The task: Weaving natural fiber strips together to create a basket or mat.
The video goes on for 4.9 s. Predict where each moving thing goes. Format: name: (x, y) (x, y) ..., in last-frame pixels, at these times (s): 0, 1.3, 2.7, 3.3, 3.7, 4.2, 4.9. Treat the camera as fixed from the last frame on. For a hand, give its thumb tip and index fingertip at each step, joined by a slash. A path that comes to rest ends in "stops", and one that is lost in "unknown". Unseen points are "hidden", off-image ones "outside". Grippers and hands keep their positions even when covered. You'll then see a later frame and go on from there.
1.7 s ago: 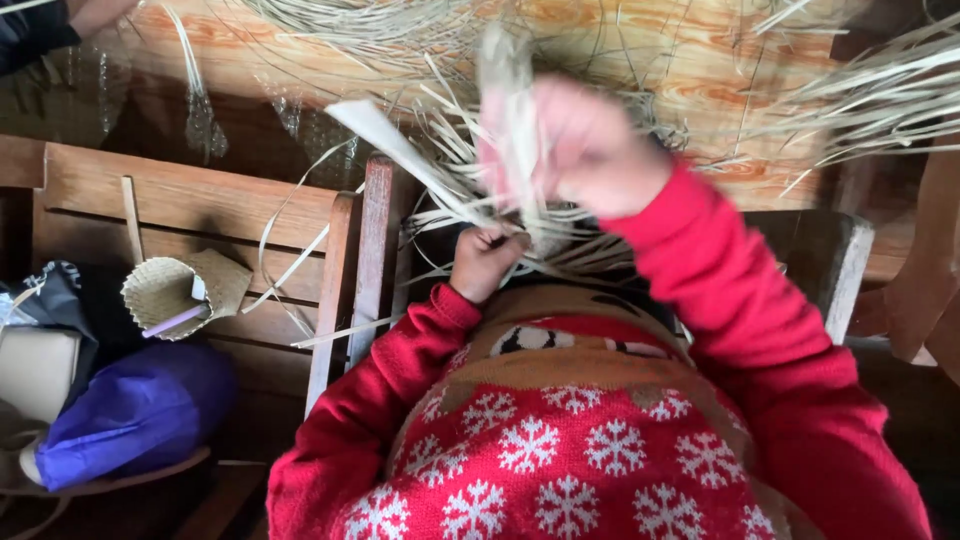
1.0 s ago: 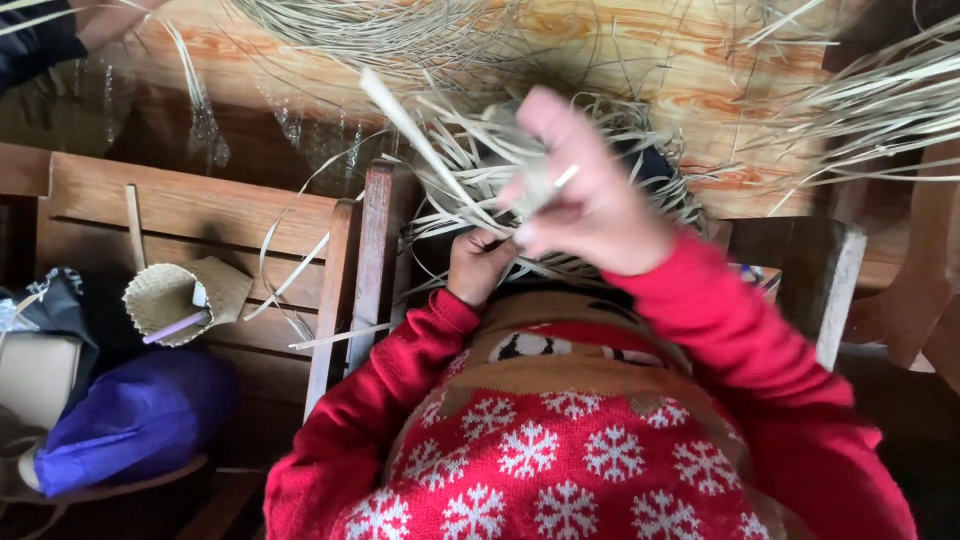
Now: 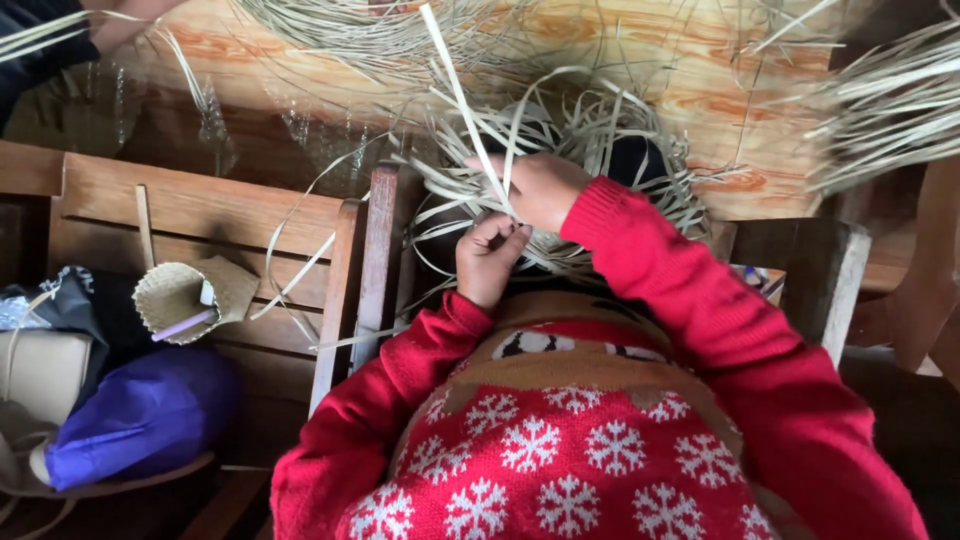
partly woven fiber basket with loose strips: (533, 207) (546, 212) (538, 222) (547, 227) (553, 222) stops
left hand: (530, 233)/(522, 240) (516, 259)/(518, 268) (519, 250)/(517, 270) (523, 253)/(528, 254) (525, 250)/(529, 253) (527, 246)/(530, 258) (534, 246)/(534, 251)
right hand: (504, 195)/(474, 167) (381, 368)/(392, 374) (521, 247)/(522, 238) (559, 244)/(560, 245) (551, 272)/(582, 277) (544, 273)/(550, 259) (543, 253)/(558, 257)

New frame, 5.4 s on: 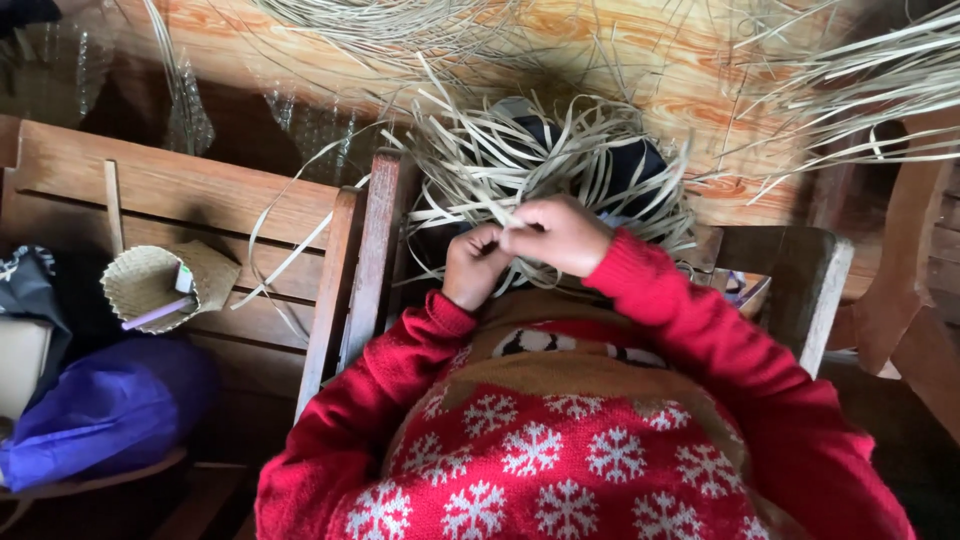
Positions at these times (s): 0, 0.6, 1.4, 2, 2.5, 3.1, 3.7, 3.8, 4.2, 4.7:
partly woven fiber basket with loose strips: (540, 219) (535, 218) (538, 219) (535, 216) (535, 211) (534, 208) (536, 211) (538, 211) (555, 185) (547, 187)
left hand: (518, 247)/(515, 251) (511, 245)/(514, 237) (516, 238)/(520, 234) (506, 230)/(516, 226) (500, 219)/(508, 233) (496, 228)/(498, 262) (511, 231)/(503, 258) (525, 228)/(509, 258) (538, 208)/(520, 223) (527, 189)/(515, 197)
right hand: (504, 243)/(539, 247) (509, 251)/(540, 251) (524, 238)/(538, 237) (712, 42)/(626, 55) (542, 294)/(514, 260) (528, 233)/(530, 237) (539, 237)/(544, 237) (561, 217)/(560, 217) (577, 219)/(550, 189) (561, 268)/(568, 188)

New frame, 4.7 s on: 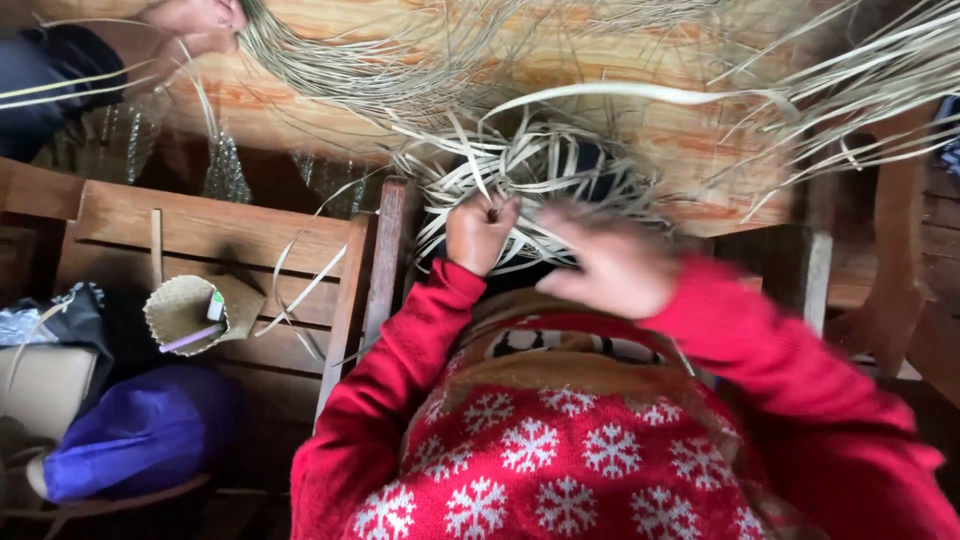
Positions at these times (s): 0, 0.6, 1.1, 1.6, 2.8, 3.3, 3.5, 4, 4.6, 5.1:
partly woven fiber basket with loose strips: (534, 201) (525, 226) (536, 194) (520, 204) (528, 207) (533, 207) (537, 208) (540, 210) (543, 202) (550, 213)
left hand: (515, 203)/(505, 213) (237, 99)/(250, 112) (438, 79)/(476, 95) (447, 186)/(426, 169) (520, 231)/(516, 233) (521, 232)/(522, 227) (522, 220)/(520, 212) (534, 221)/(527, 210) (533, 226)/(521, 164) (547, 220)/(525, 148)
right hand: (552, 275)/(553, 199) (552, 282)/(559, 272) (544, 266)/(554, 256) (537, 258)/(537, 252) (562, 270)/(548, 223) (551, 188)/(532, 186) (577, 219)/(558, 196) (578, 205)/(558, 201) (536, 213)/(549, 212) (538, 212)/(572, 212)

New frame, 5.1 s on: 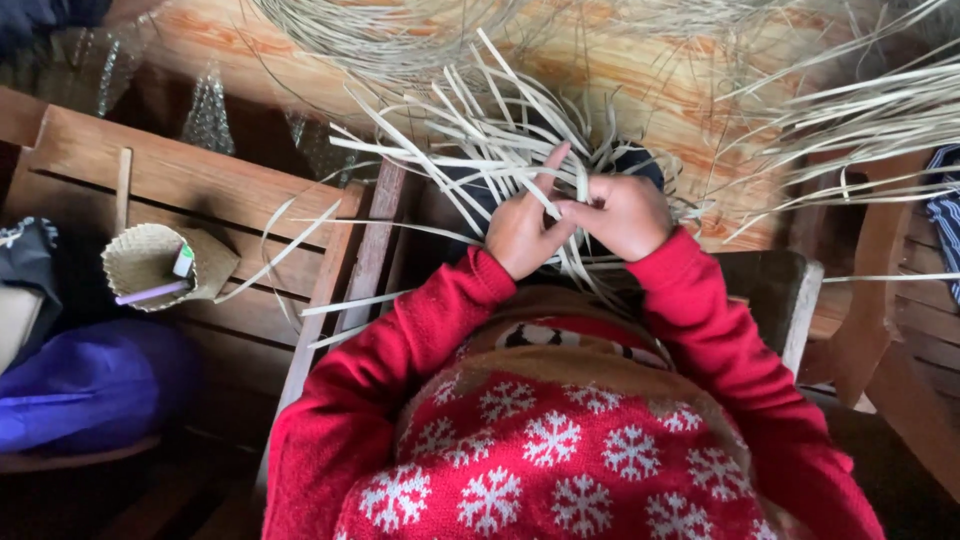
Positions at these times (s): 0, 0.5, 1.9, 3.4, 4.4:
partly woven fiber basket with loose strips: (567, 213) (560, 217) (562, 235) (553, 215) (551, 214)
left hand: (569, 219)/(561, 142) (513, 135)/(470, 104) unknown
right hand: (560, 210)/(594, 215) (492, 397)/(453, 389) (715, 449)/(731, 473) (575, 203)/(567, 193) (571, 215)/(533, 154)

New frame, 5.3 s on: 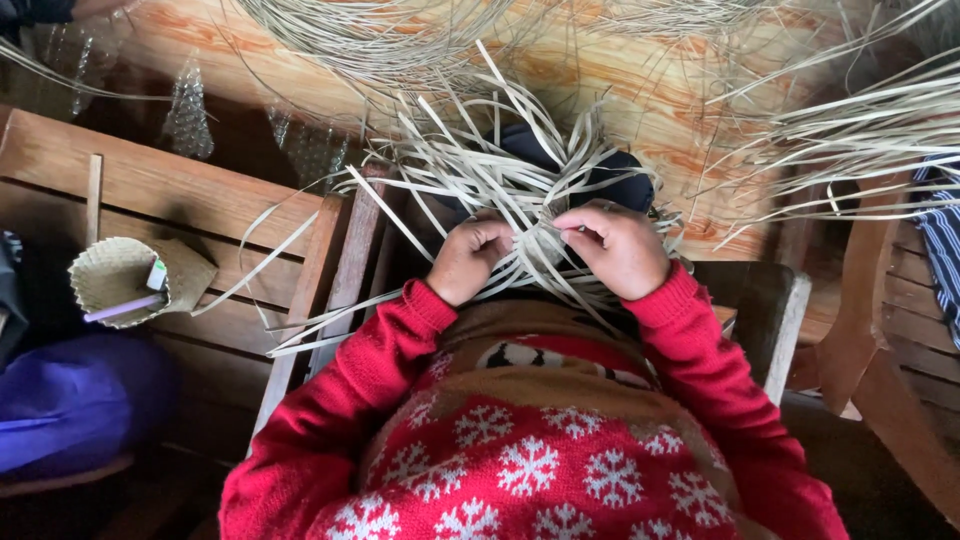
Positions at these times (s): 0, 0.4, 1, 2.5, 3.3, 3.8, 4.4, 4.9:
right hand: (571, 236)/(561, 229) (574, 238)/(570, 231) (540, 271)/(559, 252) (547, 236)/(545, 215) (551, 240)/(544, 241) (538, 238)/(544, 246) (552, 243)/(550, 245) (555, 223)/(560, 219)

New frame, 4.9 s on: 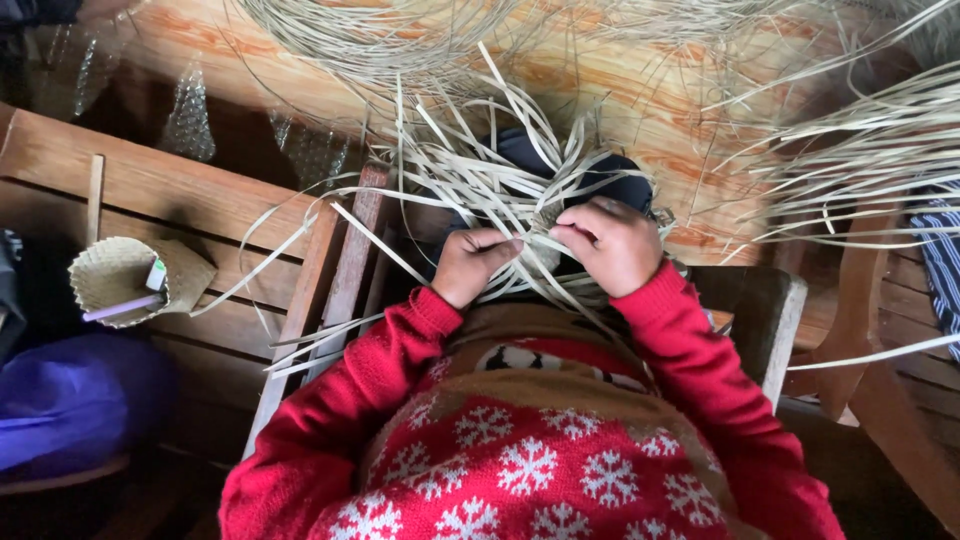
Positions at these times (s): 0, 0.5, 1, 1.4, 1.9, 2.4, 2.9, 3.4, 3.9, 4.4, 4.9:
partly woven fiber basket with loose strips: (546, 237) (545, 236) (537, 243) (538, 242) (536, 240) (537, 238) (537, 236) (536, 238) (528, 231) (531, 218) (537, 223)
right hand: (557, 226)/(562, 222) (547, 247)/(545, 214) (516, 238)/(527, 232) (539, 278)/(548, 271) (528, 236)/(526, 238) (518, 239)/(524, 229) (542, 262)/(544, 258) (523, 207)/(506, 219) (539, 250)/(539, 252) (508, 272)/(526, 241) (958, 135)/(959, 91)

